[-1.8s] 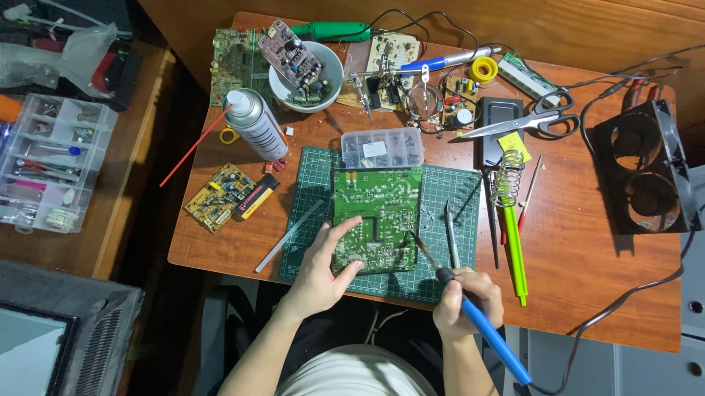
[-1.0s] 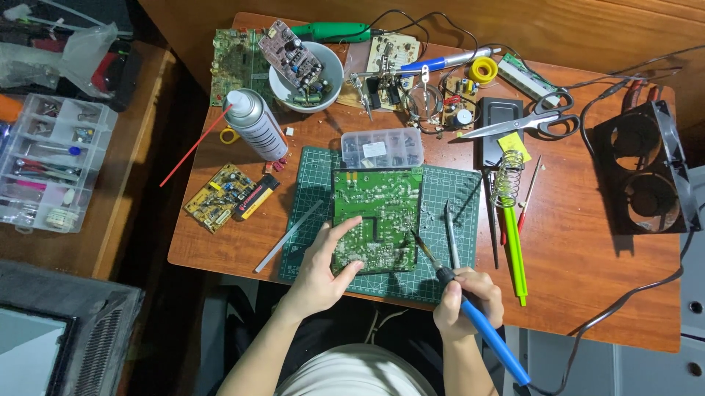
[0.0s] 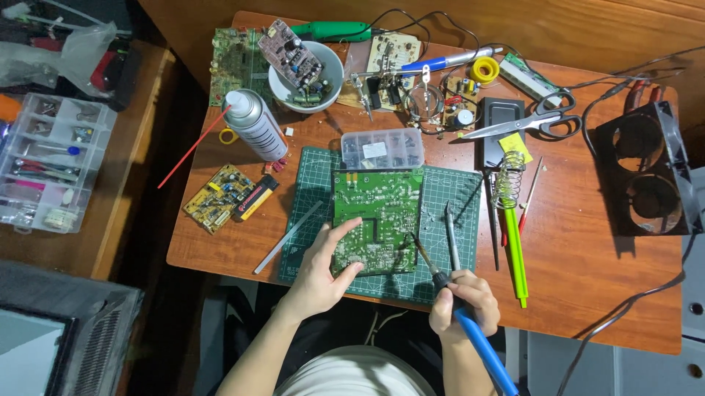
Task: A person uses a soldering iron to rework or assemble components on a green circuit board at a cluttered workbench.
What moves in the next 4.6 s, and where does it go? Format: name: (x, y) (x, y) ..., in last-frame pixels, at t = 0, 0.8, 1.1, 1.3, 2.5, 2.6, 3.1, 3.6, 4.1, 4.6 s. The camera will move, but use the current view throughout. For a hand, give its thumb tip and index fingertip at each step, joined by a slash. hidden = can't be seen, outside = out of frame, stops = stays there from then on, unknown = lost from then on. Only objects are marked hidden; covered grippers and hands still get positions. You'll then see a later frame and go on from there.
right hand: (448, 291)/(452, 290) (450, 290)/(455, 291) (457, 290)/(460, 291) (466, 288)/(468, 290) (462, 285)/(463, 291) stops

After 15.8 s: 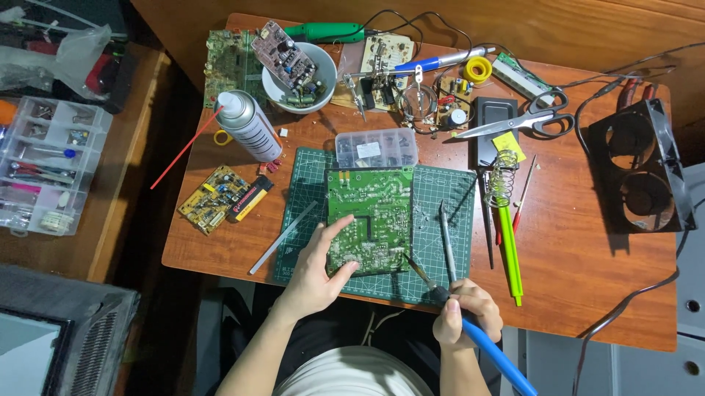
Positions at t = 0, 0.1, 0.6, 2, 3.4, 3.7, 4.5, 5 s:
blue soldering iron: (468, 327) (467, 326) (462, 325) (450, 314) stops
right hand: (456, 299)/(455, 305) (454, 299)/(454, 306) (446, 298)/(447, 305) (434, 290)/(434, 295) stops

